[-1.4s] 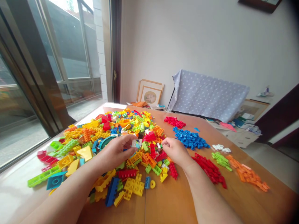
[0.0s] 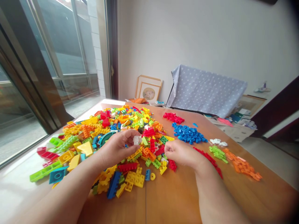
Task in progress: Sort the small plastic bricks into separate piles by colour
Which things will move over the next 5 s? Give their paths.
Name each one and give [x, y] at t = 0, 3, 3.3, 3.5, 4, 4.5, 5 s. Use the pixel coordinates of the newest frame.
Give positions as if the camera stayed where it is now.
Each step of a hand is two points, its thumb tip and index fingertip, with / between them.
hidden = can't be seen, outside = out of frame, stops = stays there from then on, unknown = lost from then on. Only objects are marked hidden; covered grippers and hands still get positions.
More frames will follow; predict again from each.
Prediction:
left hand: [139, 147]/[140, 140] [103, 115]/[100, 116] [101, 115]/[99, 116] [102, 115]/[100, 116] [105, 116]/[104, 117] stops

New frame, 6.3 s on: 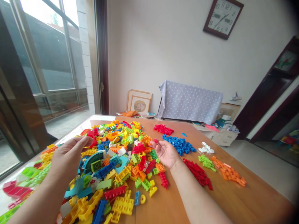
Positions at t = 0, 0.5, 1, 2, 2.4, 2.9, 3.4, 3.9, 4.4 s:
small red brick: [156, 141] [170, 130] hidden hidden hidden hidden hidden hidden hidden
right hand: [158, 143]/[159, 140] [170, 125]/[169, 125] unknown

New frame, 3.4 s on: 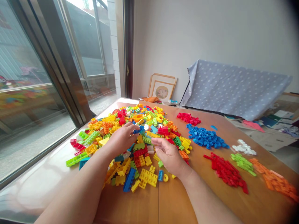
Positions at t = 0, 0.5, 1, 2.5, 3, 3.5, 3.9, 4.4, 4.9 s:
orange studded brick: [142, 161] [142, 161] [142, 161] [142, 161] [142, 161] [142, 161] [143, 157] [144, 152] hidden
left hand: [138, 134]/[140, 131] [138, 137]/[141, 134] [137, 137]/[141, 136] [135, 130]/[133, 127] [134, 129]/[133, 127] [133, 129]/[134, 129] [131, 128]/[133, 128] [129, 127]/[132, 127] [127, 125]/[129, 125]
right hand: [156, 150]/[151, 141] [152, 155]/[147, 155] [152, 152]/[150, 152] unknown

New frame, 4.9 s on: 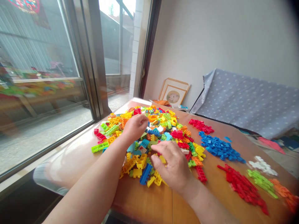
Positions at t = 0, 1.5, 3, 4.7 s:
left hand: [147, 122]/[149, 122] [142, 117]/[143, 118] [166, 143]/[172, 138] [135, 111]/[133, 112]
right hand: [156, 157]/[152, 149] [158, 154]/[157, 151] [168, 140]/[170, 140] [210, 120]/[213, 120]

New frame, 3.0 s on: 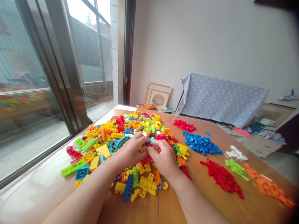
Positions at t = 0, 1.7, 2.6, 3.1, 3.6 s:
tiny red brick: [149, 144] hidden [197, 126] stops
left hand: [148, 151]/[153, 144] [113, 121]/[112, 122] [91, 119]/[90, 117] [95, 116]/[96, 117] [79, 141]/[71, 142]
right hand: [150, 148]/[152, 147] [190, 120]/[192, 119] [167, 142]/[165, 141] [162, 155]/[160, 150] [159, 159]/[158, 152]

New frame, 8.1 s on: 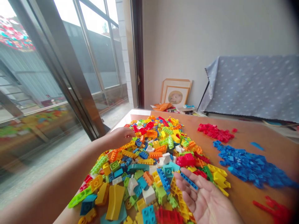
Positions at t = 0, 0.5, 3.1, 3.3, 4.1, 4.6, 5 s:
thin blue studded strip: [189, 180] [189, 179] [192, 182] [192, 182] [195, 175] [207, 175] [202, 168]
left hand: [132, 139]/[136, 139] [134, 143]/[142, 141] [144, 141]/[147, 140] [143, 138]/[147, 138] [150, 138]/[150, 139] [145, 146]/[146, 142] [150, 159]/[145, 147]
right hand: [196, 177]/[185, 172] [204, 173]/[189, 170] [197, 175]/[189, 176] [198, 175]/[189, 176] [206, 174]/[197, 170] [219, 171]/[206, 172] [211, 172]/[201, 163]

